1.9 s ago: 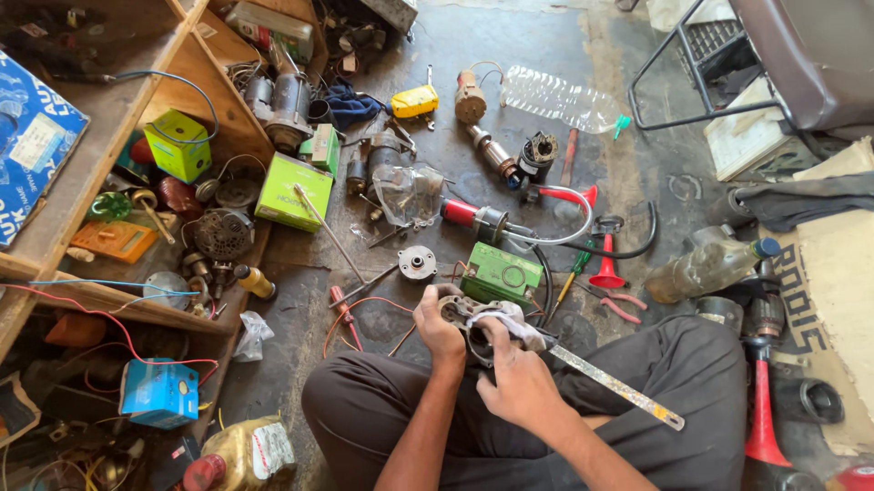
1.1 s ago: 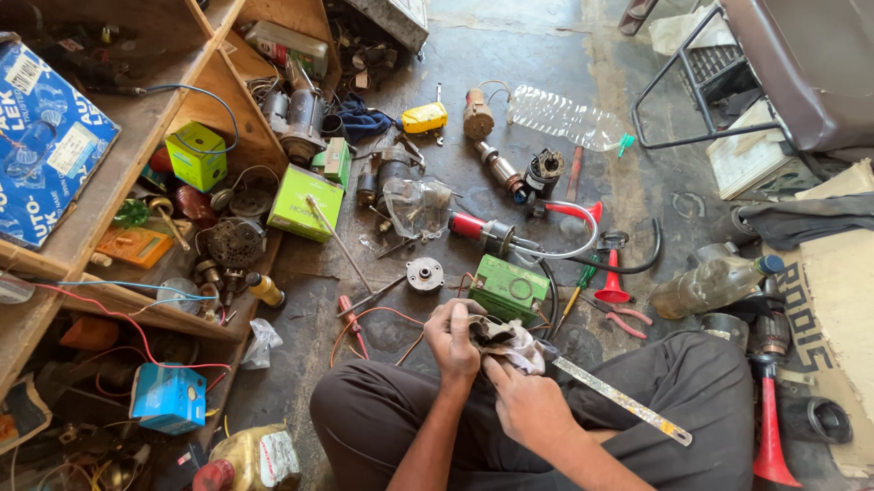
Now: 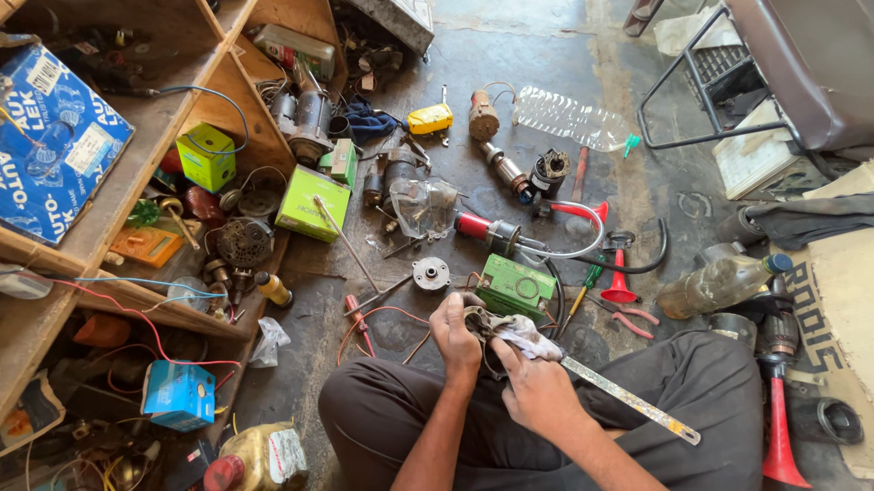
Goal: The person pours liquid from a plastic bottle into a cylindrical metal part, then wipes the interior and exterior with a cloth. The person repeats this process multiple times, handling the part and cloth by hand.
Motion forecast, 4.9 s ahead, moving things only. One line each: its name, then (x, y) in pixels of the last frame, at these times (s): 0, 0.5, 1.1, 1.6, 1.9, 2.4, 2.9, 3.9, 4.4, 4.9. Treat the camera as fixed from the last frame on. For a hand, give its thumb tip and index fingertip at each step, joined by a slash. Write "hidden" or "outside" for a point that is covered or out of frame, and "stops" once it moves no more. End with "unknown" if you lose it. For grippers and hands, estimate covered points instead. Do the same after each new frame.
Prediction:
left hand: (451, 295)/(479, 305) (442, 298)/(472, 305) (435, 298)/(466, 303) (438, 297)/(469, 303) (443, 299)/(473, 305) (433, 297)/(466, 303) (439, 299)/(470, 305) (439, 299)/(470, 303) (450, 298)/(480, 307) (450, 299)/(480, 308)
right hand: (509, 387)/(499, 337) (505, 393)/(494, 344) (497, 388)/(489, 340) (499, 389)/(497, 336) (498, 388)/(497, 341) (493, 394)/(494, 347) (495, 389)/(499, 341) (490, 402)/(492, 342) (504, 388)/(508, 334) (506, 388)/(502, 330)

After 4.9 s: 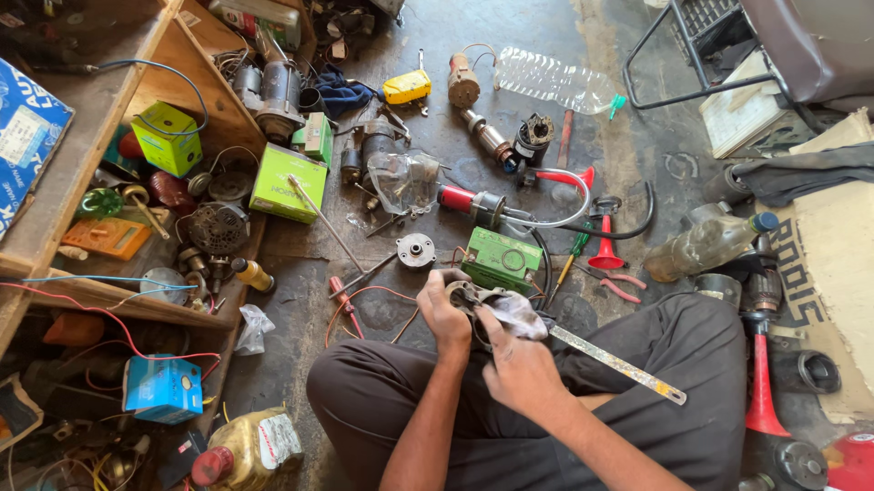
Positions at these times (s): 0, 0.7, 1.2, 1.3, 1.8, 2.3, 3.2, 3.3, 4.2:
cast aluminium motor housing: (478, 307) (484, 308) (483, 310) (489, 316) (500, 327) (503, 324) (502, 321) stops
stained white cloth: (516, 315) (523, 311) (519, 319) (523, 320) (525, 334) (525, 324) (539, 325) (534, 332) (511, 327)
left hand: (432, 274)/(463, 282) (439, 274)/(468, 280) (444, 279)/(472, 283) (461, 280)/(483, 286) (513, 311)/(515, 307) (499, 316)/(506, 306) (498, 300)/(500, 301) (499, 305)/(501, 303) (474, 290)/(487, 293)
right hand: (494, 361)/(487, 304) (499, 360)/(494, 301) (492, 377)/(492, 341) (498, 379)/(504, 354) (500, 394)/(509, 387) (492, 384)/(499, 382) (507, 378)/(509, 368) (501, 399)/(506, 385) (490, 406)/(496, 395)

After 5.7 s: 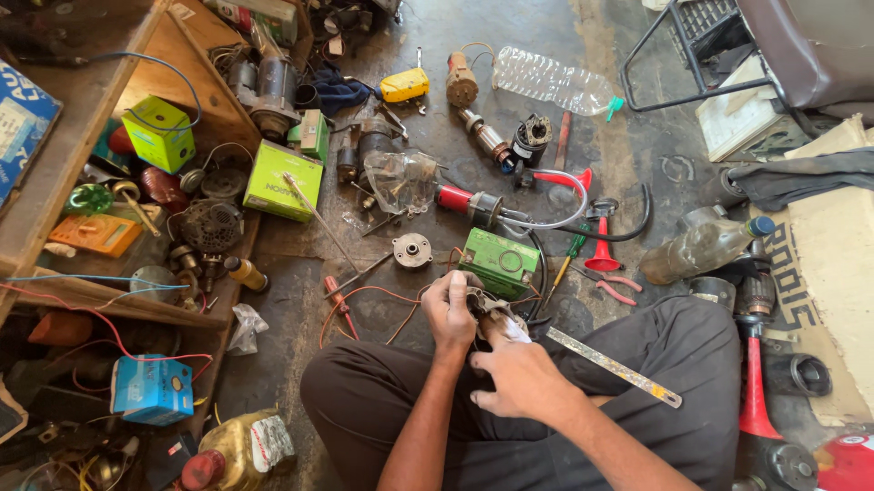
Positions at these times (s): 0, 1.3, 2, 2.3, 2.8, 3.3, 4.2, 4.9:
left hand: (457, 274)/(473, 285) (442, 270)/(467, 283) (436, 274)/(465, 287) stops
right hand: (478, 402)/(480, 371) (472, 396)/(484, 385) (474, 390)/(496, 386) (481, 380)/(507, 382) (495, 373)/(510, 373) (487, 379)/(499, 374) (483, 368)/(495, 364) (476, 388)/(489, 381)

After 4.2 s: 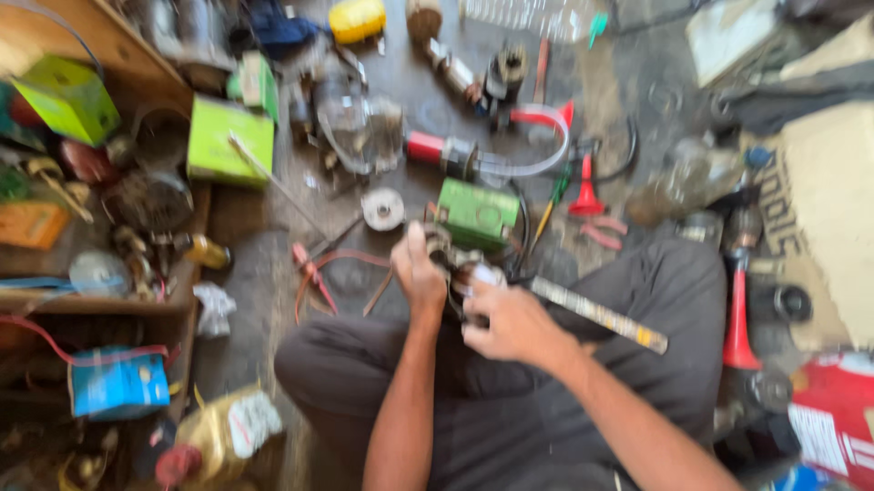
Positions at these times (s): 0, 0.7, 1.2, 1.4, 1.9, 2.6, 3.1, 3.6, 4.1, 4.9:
cast aluminium motor housing: (462, 269) (461, 273) (459, 274) (461, 275) (460, 277) (456, 275) (450, 276) (448, 282) (460, 281) (445, 278)
stained white cloth: (482, 280) (478, 283) (477, 289) (477, 285) (478, 286) (475, 287) (475, 285) (466, 296) (486, 284) (485, 305)
left hand: (410, 217)/(435, 234) (410, 226)/(444, 237) (410, 228)/(443, 240) (411, 229)/(443, 240) (408, 230)/(442, 240) (399, 230)/(436, 240) (382, 233)/(429, 239) (383, 235)/(428, 243) (403, 234)/(440, 246) (367, 251)/(413, 247)
right hand: (467, 320)/(479, 314) (462, 341)/(475, 332) (464, 345)/(482, 335) (465, 341)/(476, 333) (462, 344)/(487, 332) (464, 349)/(491, 337) (462, 349)/(482, 339) (464, 357)/(490, 340) (479, 337)/(490, 321) (515, 334)/(519, 333)

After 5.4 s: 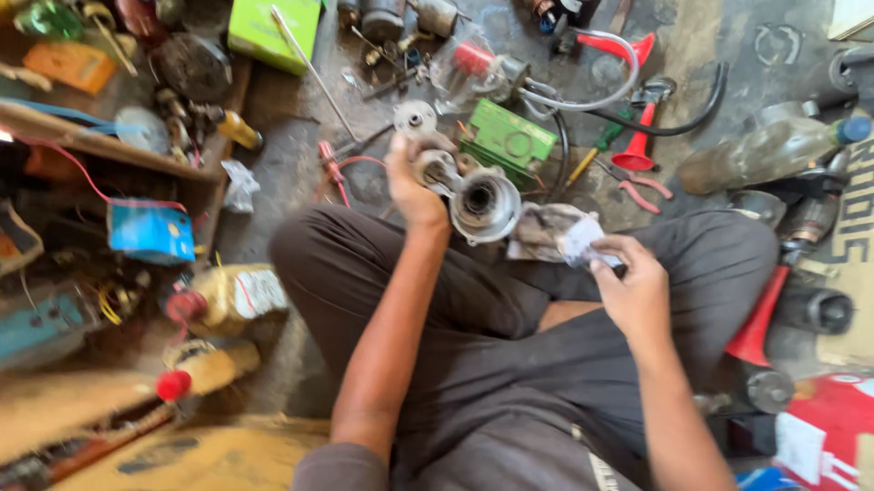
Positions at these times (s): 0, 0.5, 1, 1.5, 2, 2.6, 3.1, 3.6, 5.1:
cast aluminium motor housing: (471, 196) outside hidden (469, 158) (384, 131) (409, 163) (437, 171) (429, 164) (353, 157)
stained white cloth: (557, 236) (666, 177) (613, 227) (553, 249) (552, 224) (545, 254) (495, 191) (513, 193) (570, 264)
left hand: (389, 141)/(440, 147) (404, 303)/(476, 276) (390, 198)/(461, 185) (397, 141)/(439, 145) (360, 139)/(400, 136) (394, 151)/(435, 154) (440, 152)/(471, 164) (424, 155)/(462, 162) (310, 177)/(328, 173)
right hand: (594, 261)/(598, 241) (760, 160)/(735, 135) (655, 189)/(619, 183) (621, 212)/(573, 196) (616, 254)/(615, 236) (581, 215)/(571, 222) (516, 249)/(484, 221) (494, 252)/(494, 237) (579, 273)/(589, 237)

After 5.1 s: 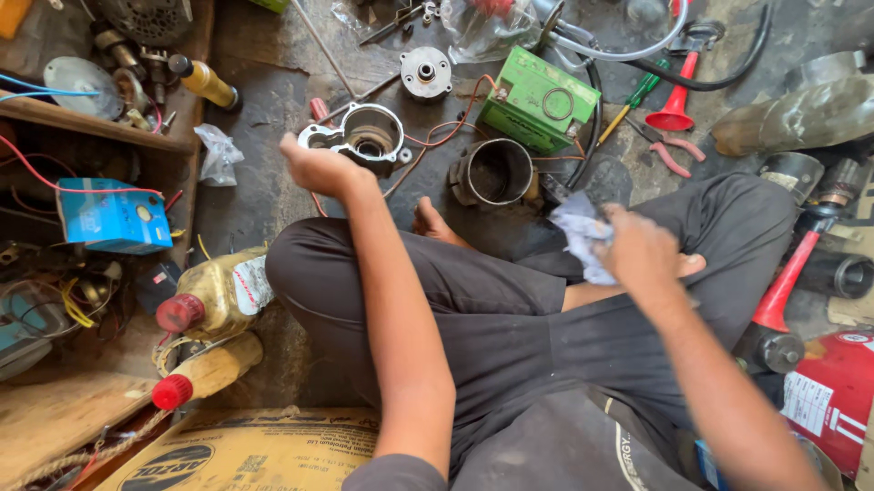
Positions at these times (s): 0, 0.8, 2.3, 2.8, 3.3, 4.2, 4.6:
cast aluminium motor housing: (358, 138) (353, 167) stops
stained white cloth: (583, 236) (635, 207) (647, 181) (570, 230) (571, 197) (513, 194) (522, 220)
dark metal cylindrical casing: (497, 173) (497, 173) (401, 130) (409, 141) stops
small beige cylindrical part: (534, 191) (534, 191) (534, 191) (541, 179) (459, 122) (451, 117) (451, 117)
left hand: (282, 137)/(303, 128) (286, 168)/(291, 172) (436, 127)/(359, 109) (529, 192)/(544, 151) (458, 113)/(438, 59) (275, 68)/(278, 66) (312, 53)/(311, 53)
right hand: (593, 246)/(607, 208) (609, 173)/(642, 115) (709, 165)/(699, 152) (568, 263)/(578, 238) (558, 232)/(572, 202) (522, 220)/(509, 208) (504, 241)/(499, 214)

